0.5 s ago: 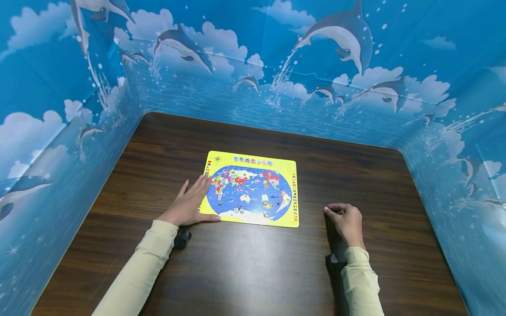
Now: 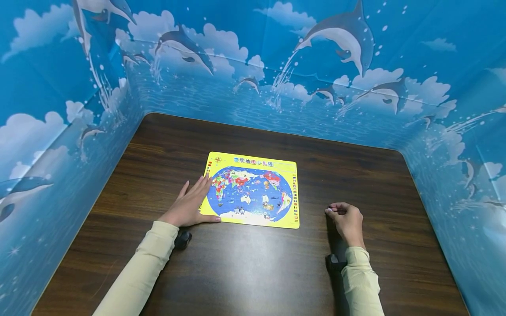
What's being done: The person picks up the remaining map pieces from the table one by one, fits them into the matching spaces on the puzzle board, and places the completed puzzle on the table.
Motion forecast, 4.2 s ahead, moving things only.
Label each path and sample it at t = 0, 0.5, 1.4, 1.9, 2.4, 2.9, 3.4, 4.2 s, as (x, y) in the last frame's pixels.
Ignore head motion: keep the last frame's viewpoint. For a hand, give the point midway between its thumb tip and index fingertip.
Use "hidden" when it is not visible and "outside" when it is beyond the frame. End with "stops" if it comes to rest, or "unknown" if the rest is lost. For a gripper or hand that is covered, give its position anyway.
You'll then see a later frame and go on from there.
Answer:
small pink map piece: (330, 209) (327, 211) (325, 203) (321, 201) (309, 193) (299, 189) (288, 193) (285, 195)
right hand: (324, 209) (324, 211) (323, 204) (318, 201) (306, 192) (295, 189) (286, 193) (282, 194)

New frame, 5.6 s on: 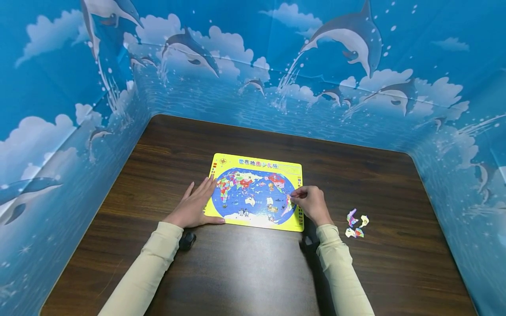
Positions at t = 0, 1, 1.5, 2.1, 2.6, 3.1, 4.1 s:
long purple map piece: (350, 215) (350, 215) (351, 214) (352, 213) (350, 210) (349, 209) (343, 207)
right hand: (286, 198) (304, 199) (340, 207) (345, 214) (345, 218) (345, 215) (340, 205)

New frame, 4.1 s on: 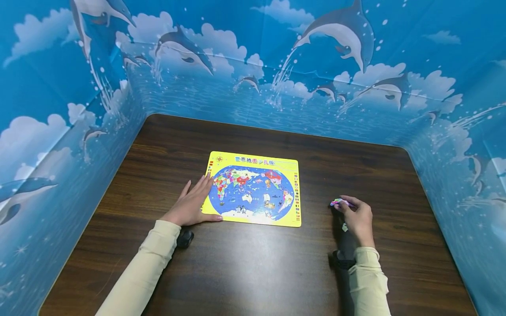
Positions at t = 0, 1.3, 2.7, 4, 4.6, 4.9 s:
long purple map piece: (338, 202) (314, 191) (296, 196) (286, 201) stops
right hand: (336, 200) (312, 195) (294, 195) (285, 200) stops

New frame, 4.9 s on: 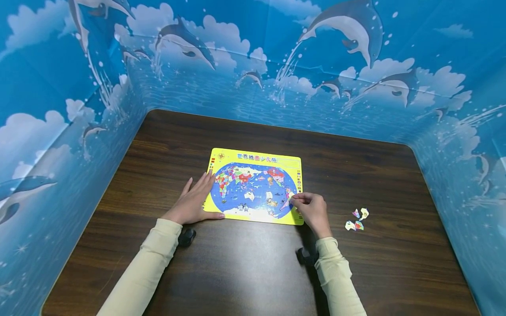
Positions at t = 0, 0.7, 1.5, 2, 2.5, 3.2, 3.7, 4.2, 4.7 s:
right hand: (287, 200) (281, 196) (283, 198) (282, 199) (281, 202) (294, 197) (318, 197) (346, 202) (360, 208)

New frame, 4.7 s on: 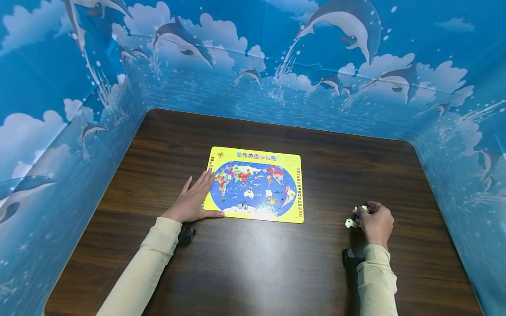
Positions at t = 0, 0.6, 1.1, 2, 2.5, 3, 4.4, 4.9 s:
curved yellow map piece: (364, 209) (363, 209) (364, 209) (365, 206) (365, 200) (351, 194) (301, 190) (295, 192)
right hand: (360, 206) (359, 209) (360, 208) (361, 207) (363, 199) (351, 193) (300, 187) (294, 190)

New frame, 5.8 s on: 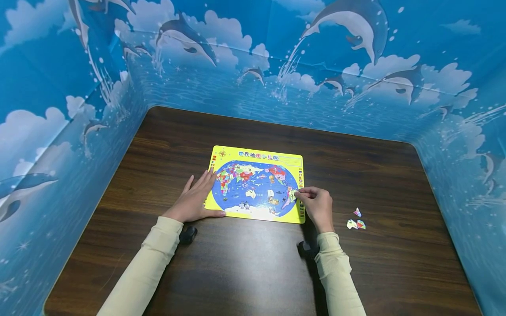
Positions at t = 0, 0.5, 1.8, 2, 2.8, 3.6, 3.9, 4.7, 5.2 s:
triangular pink and blue map piece: (357, 212) (357, 212) hidden hidden (359, 212) (363, 213) (364, 214) (340, 191) (308, 178)
right hand: (293, 193) (293, 193) (323, 199) (337, 203) (355, 212) (357, 214) (357, 213) (336, 190) (304, 176)

